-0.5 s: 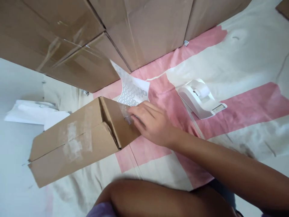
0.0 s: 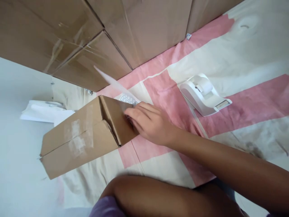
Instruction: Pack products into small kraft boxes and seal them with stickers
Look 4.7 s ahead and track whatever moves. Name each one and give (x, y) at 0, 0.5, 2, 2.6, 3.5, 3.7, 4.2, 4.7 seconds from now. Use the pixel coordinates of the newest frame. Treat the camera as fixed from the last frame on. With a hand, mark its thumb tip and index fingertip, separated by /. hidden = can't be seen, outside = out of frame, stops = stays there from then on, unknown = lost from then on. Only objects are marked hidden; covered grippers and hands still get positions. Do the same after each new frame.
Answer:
taped kraft box: (86, 134) (86, 134) (106, 124) stops

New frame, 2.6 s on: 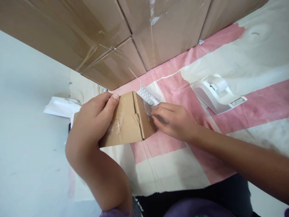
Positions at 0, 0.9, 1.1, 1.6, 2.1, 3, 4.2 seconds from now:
taped kraft box: (122, 119) (122, 120) (122, 119) (122, 120) (122, 119) (123, 120) (107, 126)

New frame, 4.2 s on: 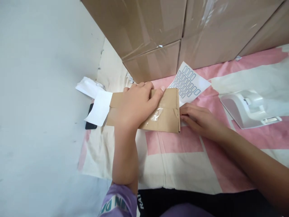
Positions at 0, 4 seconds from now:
taped kraft box: (147, 112) (136, 114)

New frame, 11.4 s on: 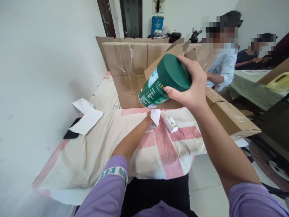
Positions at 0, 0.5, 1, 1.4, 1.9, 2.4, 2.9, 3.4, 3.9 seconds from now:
white sticker sheet: hidden (165, 109) (166, 106) (167, 103) (167, 103) (167, 103) (167, 103) hidden hidden
green canister: (163, 81) (217, 103) (181, 134) (138, 134) (127, 138) (124, 111) (145, 131) (135, 116) (135, 99)
kraft box with flaps: (166, 57) (220, 80) (185, 102) (148, 115) (162, 122) (143, 137) (145, 150) (149, 139) (147, 132)
right hand: (162, 88)/(175, 57) (226, 112)/(247, 80) (182, 152)/(183, 113) (137, 151)/(133, 125) (157, 137)/(154, 125) (153, 137)/(145, 137) (157, 148)/(151, 148) (159, 154)/(158, 131) (165, 124)/(165, 113)

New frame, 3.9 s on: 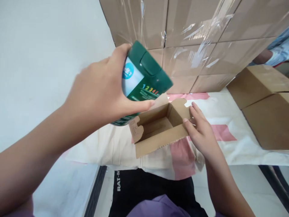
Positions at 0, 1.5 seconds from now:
green canister: (138, 83) (153, 119)
kraft box with flaps: (158, 127) (151, 121)
left hand: (153, 100)/(134, 53) (152, 123)/(161, 112)
right hand: (184, 121)/(186, 105) (178, 123)/(175, 114)

